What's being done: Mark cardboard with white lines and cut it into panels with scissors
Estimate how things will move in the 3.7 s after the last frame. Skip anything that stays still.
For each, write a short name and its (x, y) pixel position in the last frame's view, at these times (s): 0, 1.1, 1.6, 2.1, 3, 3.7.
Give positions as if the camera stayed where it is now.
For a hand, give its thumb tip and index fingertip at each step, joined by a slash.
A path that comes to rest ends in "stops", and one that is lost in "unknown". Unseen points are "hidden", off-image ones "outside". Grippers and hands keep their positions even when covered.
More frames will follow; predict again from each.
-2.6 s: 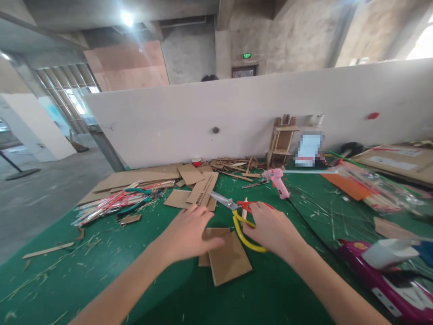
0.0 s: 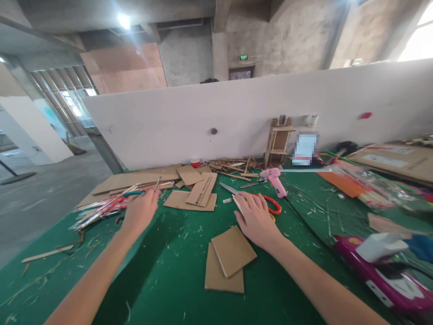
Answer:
larger square cardboard panel: (223, 272) (302, 292) (226, 242) (229, 244) (228, 245) (219, 229)
thin marking stick: (158, 184) hidden hidden hidden hidden (221, 222)
left hand: (160, 197)/(162, 199) (271, 324)/(271, 294) (225, 271)/(240, 254) (225, 261)/(217, 243) (227, 265)/(221, 223) (220, 246)/(210, 202)
right hand: (238, 213)/(233, 199) (259, 236)/(285, 260) (232, 202)/(241, 223) (231, 201)/(240, 218) (223, 207)/(232, 222) (227, 214)/(224, 226)

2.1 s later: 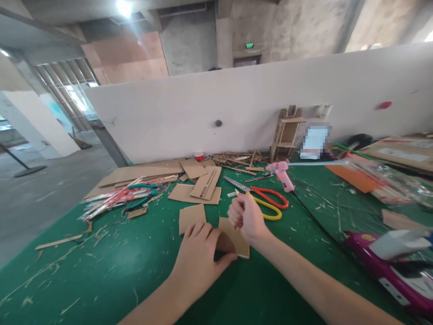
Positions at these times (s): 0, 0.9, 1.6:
larger square cardboard panel: (233, 237) (233, 238) (224, 223)
left hand: (230, 255)/(222, 237) (233, 258)/(226, 217) (225, 240)/(215, 196)
right hand: (237, 195)/(246, 212) (229, 200)/(238, 216) (233, 208)/(229, 219)

